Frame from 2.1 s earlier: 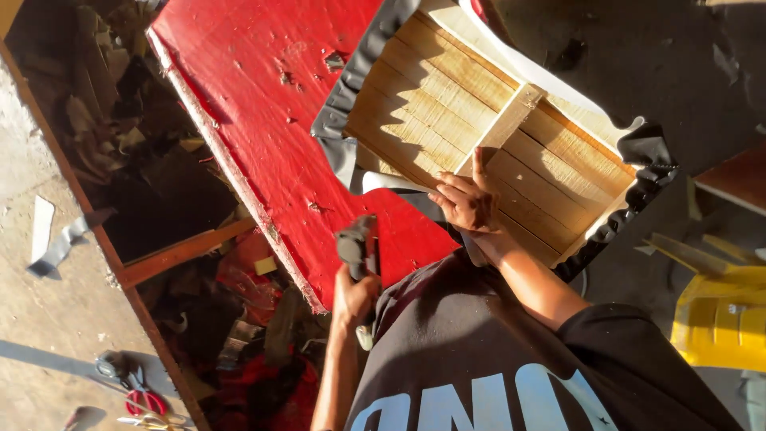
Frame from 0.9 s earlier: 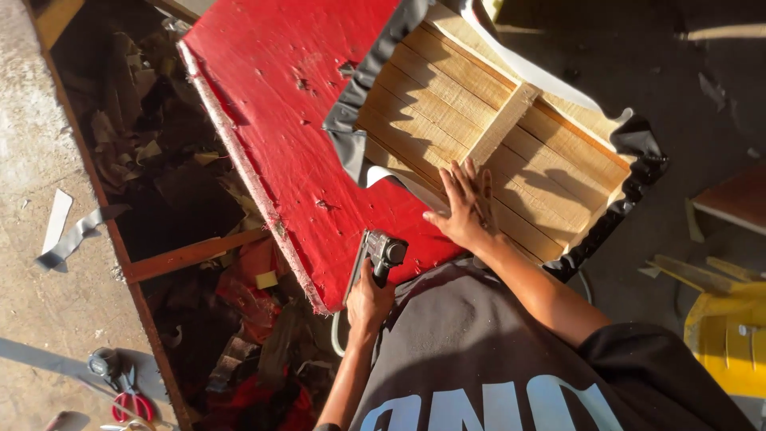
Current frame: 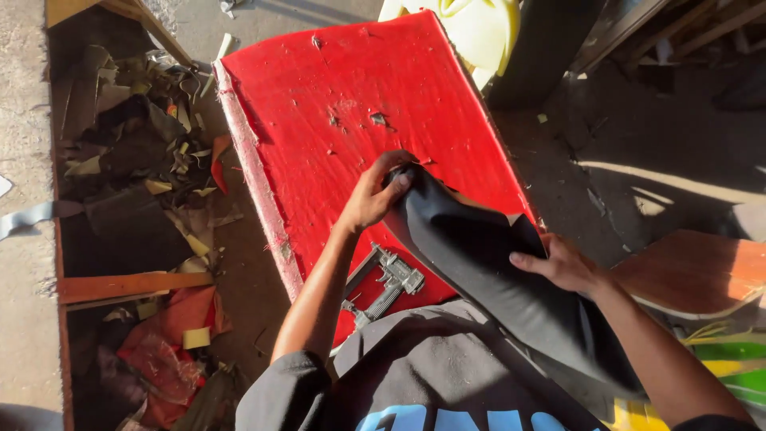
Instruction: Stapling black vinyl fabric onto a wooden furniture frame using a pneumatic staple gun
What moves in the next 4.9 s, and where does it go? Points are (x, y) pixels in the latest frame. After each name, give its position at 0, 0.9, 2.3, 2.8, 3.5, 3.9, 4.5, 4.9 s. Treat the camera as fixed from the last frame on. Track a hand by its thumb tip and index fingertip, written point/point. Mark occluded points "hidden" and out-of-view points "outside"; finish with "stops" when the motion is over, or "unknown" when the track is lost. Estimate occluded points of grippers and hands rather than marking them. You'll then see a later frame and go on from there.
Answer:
wooden seat frame with black vinyl cover: (509, 275) (520, 219) (521, 211) (522, 211) (526, 216) (509, 216) (487, 204) (485, 208)
left hand: (413, 178)/(414, 154) (406, 170)/(410, 174) (424, 156)/(418, 165) (432, 173)/(428, 160) (416, 167)/(413, 175) (407, 161)/(403, 175) (405, 165)/(401, 168) (485, 189)/(471, 169)
right hand: (512, 261)/(540, 273) (459, 176)/(455, 193) (495, 142)/(467, 126) (455, 163)/(447, 157) (438, 155)/(444, 169) (419, 163)/(445, 172) (405, 186)/(432, 197) (403, 184)/(414, 199)

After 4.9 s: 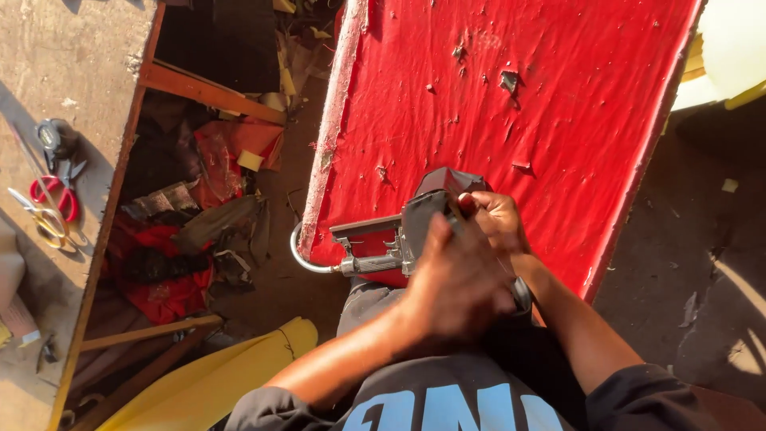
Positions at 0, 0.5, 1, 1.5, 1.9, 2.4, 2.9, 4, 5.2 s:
wooden seat frame with black vinyl cover: (503, 293) (485, 300) (483, 304) (450, 280) (452, 286) (456, 289) (458, 292) (494, 317) (520, 349)
grey pneumatic staple gun: (377, 248) (377, 248) (359, 246) (265, 301) (298, 296) (315, 292) (302, 299) (363, 170) (363, 170)
left hand: (512, 285)/(518, 254) (437, 175)/(440, 168) (385, 275)/(390, 254) (255, 317)/(265, 294) (283, 316)/(297, 283) (306, 309)/(306, 299) (293, 320)/(303, 304) (381, 234)/(379, 220) unknown
right hand: (456, 194)/(454, 217) (438, 207)/(445, 233) (424, 228)/(439, 244) (346, 244)/(371, 256) (342, 246)/(364, 261) (346, 243)/(364, 255) (349, 254)/(368, 263) outside (698, 400)/(694, 359)

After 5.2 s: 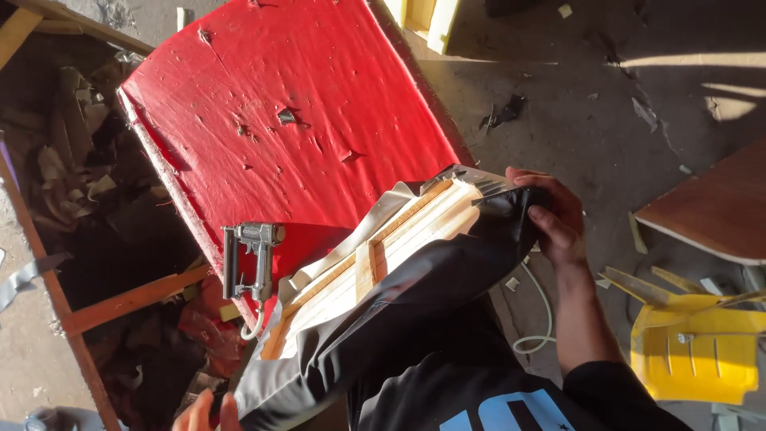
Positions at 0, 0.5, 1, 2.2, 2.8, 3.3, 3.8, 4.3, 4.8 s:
wooden seat frame with black vinyl cover: (389, 293) (427, 271) (455, 251) (451, 209) (434, 222) (432, 234) (426, 250) (420, 270) (397, 288)
right hand: (534, 211)/(519, 181) (541, 210)/(530, 189) (550, 209)/(542, 197) (552, 179)/(539, 188) (549, 189)/(549, 204) (549, 192)/(557, 206) (543, 224)/(527, 187) (546, 226)/(526, 183) (559, 239)/(531, 201)

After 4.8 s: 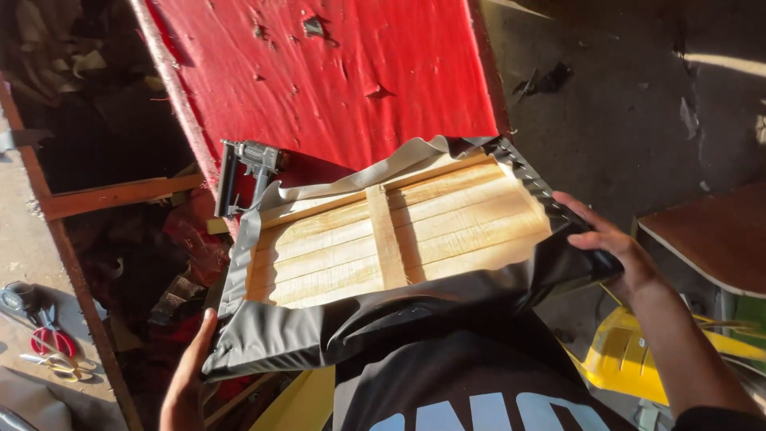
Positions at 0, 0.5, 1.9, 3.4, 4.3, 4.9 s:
wooden seat frame with black vinyl cover: (395, 254) (378, 98) (355, 94) (345, 81) (357, 62) (359, 62)
grey pneumatic staple gun: (248, 175) (248, 175) (350, 260) (291, 267) (295, 244) (278, 234)
left hand: (212, 309)/(241, 317) (188, 130)/(189, 131) (350, 296)/(346, 293) (301, 298)/(298, 293) (298, 273)/(291, 246) (285, 267)/(275, 244)
right hand: (576, 243)/(556, 195) (485, 217)/(502, 199) (389, 222)/(403, 213) (389, 193)/(389, 199) (409, 187)/(432, 174) (511, 92)/(488, 133)

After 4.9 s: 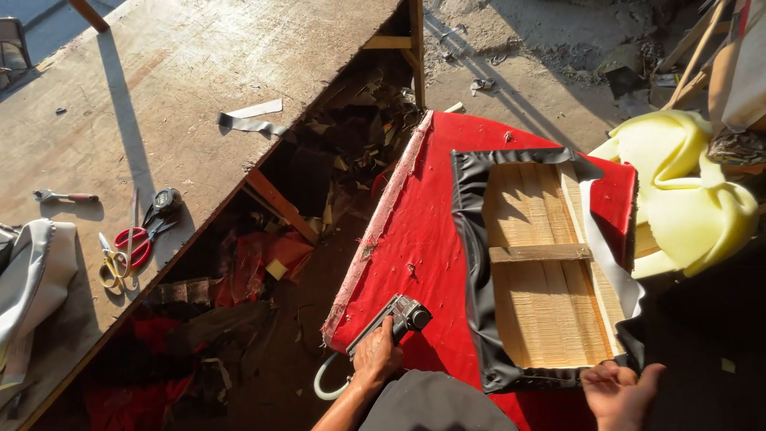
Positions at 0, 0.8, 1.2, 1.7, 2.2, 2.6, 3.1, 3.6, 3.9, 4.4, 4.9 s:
wooden seat frame with black vinyl cover: (545, 263) (545, 273) (542, 257) (550, 263) (512, 319) outside outside outside outside (601, 415) (586, 406)
left hand: (386, 349)/(391, 326) (442, 315)/(422, 294) (479, 340)/(479, 306) (456, 342)/(481, 318) (462, 319)/(463, 282) (520, 313)/(534, 307) (531, 314)/(537, 314) (547, 317)/(551, 314) (552, 312)/(545, 316) (537, 293)/(518, 303) (522, 283)/(514, 296)
right hand: (657, 362)/(622, 377) (554, 384)/(557, 394) (561, 355)/(566, 307) (584, 321)/(554, 318) (548, 334)/(554, 319) (551, 376)/outside (562, 351)/(561, 361) (571, 309)/(568, 322) (555, 316)/(568, 316) (566, 299)/(578, 322) (524, 316)/(543, 339)

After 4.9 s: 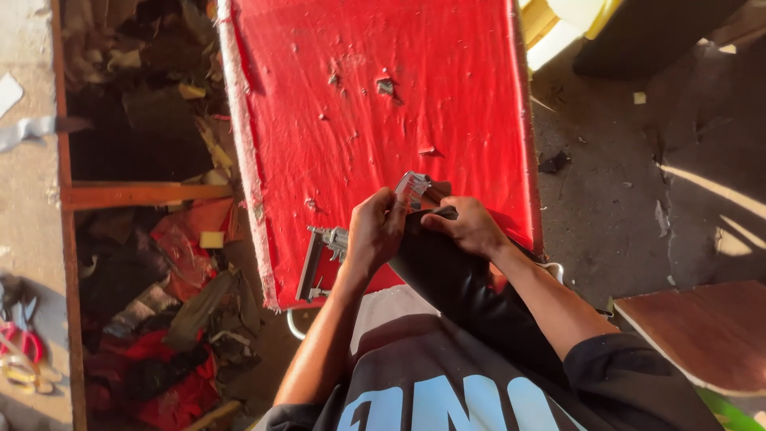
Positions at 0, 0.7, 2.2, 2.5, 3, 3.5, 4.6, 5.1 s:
wooden seat frame with black vinyl cover: (497, 287) (487, 283) (446, 298) (445, 299) (445, 296) (458, 303) (521, 289) (510, 355)
grey pneumatic staple gun: (323, 257) (331, 256) (311, 330) (310, 327) (287, 321) (310, 235) stops
left hand: (400, 197)/(399, 214) (368, 267)/(333, 250) (309, 352)/(308, 342) (306, 347)/(304, 336) (288, 345)/(293, 336) (359, 276)/(346, 238) (393, 332)/(376, 306) unknown
right hand: (420, 222)/(449, 230) (404, 224)/(427, 242) (333, 281)/(355, 293) (334, 279)/(355, 291) (336, 278)/(359, 290) (354, 291)/(371, 296) (638, 335)/(654, 330) (633, 244)/(629, 218)

